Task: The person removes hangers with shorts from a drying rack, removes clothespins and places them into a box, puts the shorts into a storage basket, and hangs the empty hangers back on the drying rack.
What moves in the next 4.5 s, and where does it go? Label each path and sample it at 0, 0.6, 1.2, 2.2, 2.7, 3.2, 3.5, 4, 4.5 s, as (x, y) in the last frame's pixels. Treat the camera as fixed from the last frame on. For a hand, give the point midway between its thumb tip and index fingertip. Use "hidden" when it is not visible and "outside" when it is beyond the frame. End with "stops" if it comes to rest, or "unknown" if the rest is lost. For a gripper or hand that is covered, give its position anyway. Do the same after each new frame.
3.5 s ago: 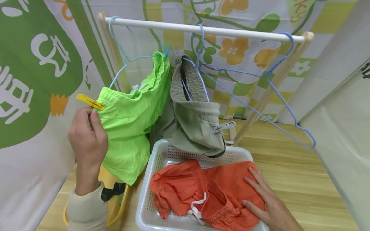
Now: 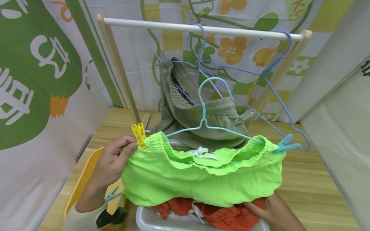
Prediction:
neon green shorts: (202, 175) (195, 180) (196, 185) (201, 186) (201, 186) (202, 185) (203, 184) (202, 185) (209, 182)
light turquoise hanger: (204, 124) (201, 142) (201, 147) (210, 152) (211, 153) (211, 153) (210, 153) (208, 152) (207, 152)
yellow clothespin: (139, 135) (138, 147) (144, 152) (151, 157) (142, 156) (109, 167) (107, 177) (122, 183) (122, 183)
teal clothespin: (286, 146) (274, 166) (267, 170) (279, 170) stops
left hand: (141, 147) (139, 158) (146, 162) (150, 151) (136, 151) (109, 162) (114, 175) (130, 172) (207, 188)
right hand: (246, 187) (272, 171) (266, 178) (277, 176) stops

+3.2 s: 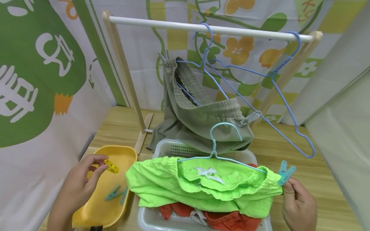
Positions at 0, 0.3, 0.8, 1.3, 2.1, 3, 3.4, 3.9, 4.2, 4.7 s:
neon green shorts: (205, 186) (205, 186) (205, 186) (212, 184) (193, 171) (194, 173) (188, 172) (215, 187) (207, 187) (206, 187)
light turquoise hanger: (214, 154) (213, 154) (211, 153) (210, 153) (208, 153) (207, 154) (210, 150) (214, 153) (219, 154) (218, 155)
yellow clothespin: (112, 167) (109, 177) (125, 183) stops
teal clothespin: (286, 173) (286, 173) (286, 174) (285, 175) (287, 176) (287, 194) (287, 204) (187, 176) (129, 157) (105, 180)
left hand: (112, 162) (116, 174) (133, 172) (211, 190) (285, 175) (290, 182) (291, 202) (192, 176) (135, 159) (116, 178)
right hand: (283, 178) (284, 178) (283, 178) (283, 180) (281, 179) (283, 185) (285, 188) (284, 180) (289, 180) (288, 181)

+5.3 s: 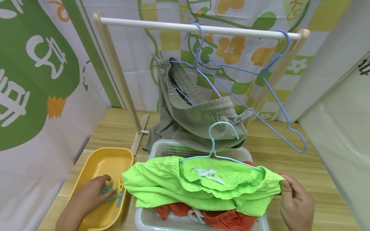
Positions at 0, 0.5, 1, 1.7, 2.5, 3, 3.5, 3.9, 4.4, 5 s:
light turquoise hanger: (213, 153) (213, 154) (213, 154) (211, 153) (210, 154) (213, 155) (215, 155) (223, 160) (227, 164) (242, 163)
left hand: (119, 184) (143, 166) (154, 171) (147, 167) (145, 168) (146, 169) (147, 168) (155, 168) (157, 169) (144, 165)
right hand: (282, 176) (282, 175) (280, 173) (274, 176) (268, 175) (265, 176) (259, 174) (253, 177) (258, 179) (268, 178)

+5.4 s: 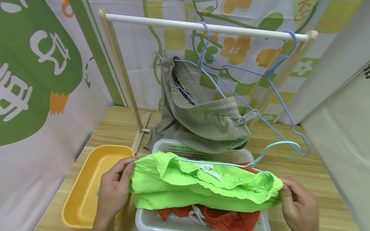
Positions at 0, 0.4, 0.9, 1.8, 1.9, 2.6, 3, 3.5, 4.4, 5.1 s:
neon green shorts: (204, 185) (203, 183) (205, 183) (208, 189) (208, 189) (204, 190) (202, 189) (202, 190) (200, 189) (194, 190)
light turquoise hanger: (253, 164) (255, 164) (270, 166) (237, 167) (236, 167) (232, 169) (229, 168) (206, 166) (140, 136) (92, 98)
left hand: (140, 161) (133, 158) (134, 154) (168, 173) (168, 171) (155, 173) (153, 178) (129, 176) (76, 177) (54, 175)
right hand: (277, 180) (279, 179) (285, 182) (271, 180) (270, 179) (267, 180) (265, 181) (266, 181) (262, 180) (238, 190)

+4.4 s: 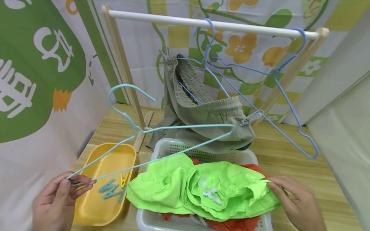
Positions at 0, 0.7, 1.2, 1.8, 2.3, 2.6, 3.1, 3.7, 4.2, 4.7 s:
neon green shorts: (202, 189) (196, 191) (197, 190) (196, 191) (198, 191) (198, 191) (196, 191) (190, 190) stops
light turquoise hanger: (142, 135) (94, 96) (110, 75) (131, 69) (138, 86) (128, 74) (125, 61) (136, 52) (133, 49) (145, 60)
orange shorts: (230, 225) (230, 225) (230, 225) (230, 225) (230, 225) (230, 225) (245, 177) (238, 185) stops
left hand: (77, 176) (55, 172) (75, 155) (89, 138) (81, 132) (70, 134) (67, 126) (88, 117) (86, 111) (104, 109)
right hand: (266, 182) (241, 192) (239, 194) (237, 195) (261, 181) (260, 183) (251, 189) (236, 203) stops

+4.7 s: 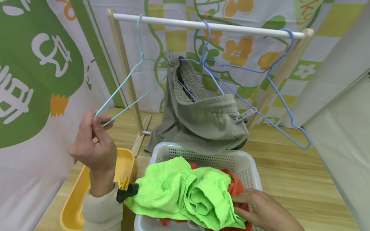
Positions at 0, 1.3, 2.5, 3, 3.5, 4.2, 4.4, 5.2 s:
neon green shorts: (187, 194) (187, 194) (196, 193) stops
gray shorts: (200, 112) (200, 112) (200, 112) (200, 112) (200, 112) (205, 118) (211, 115) (223, 116)
blue wire hanger: (203, 63) (203, 63) (203, 63) (203, 63) (203, 63) (206, 68) (214, 61) (229, 57)
orange shorts: (235, 187) (236, 186) (250, 186) stops
left hand: (102, 113) (143, 147) (161, 179) (162, 181) (162, 180) (162, 180) (162, 179) (159, 178)
right hand: (234, 208) (232, 198) (254, 143) (243, 134) (245, 139) (268, 128) (279, 126) (297, 126)

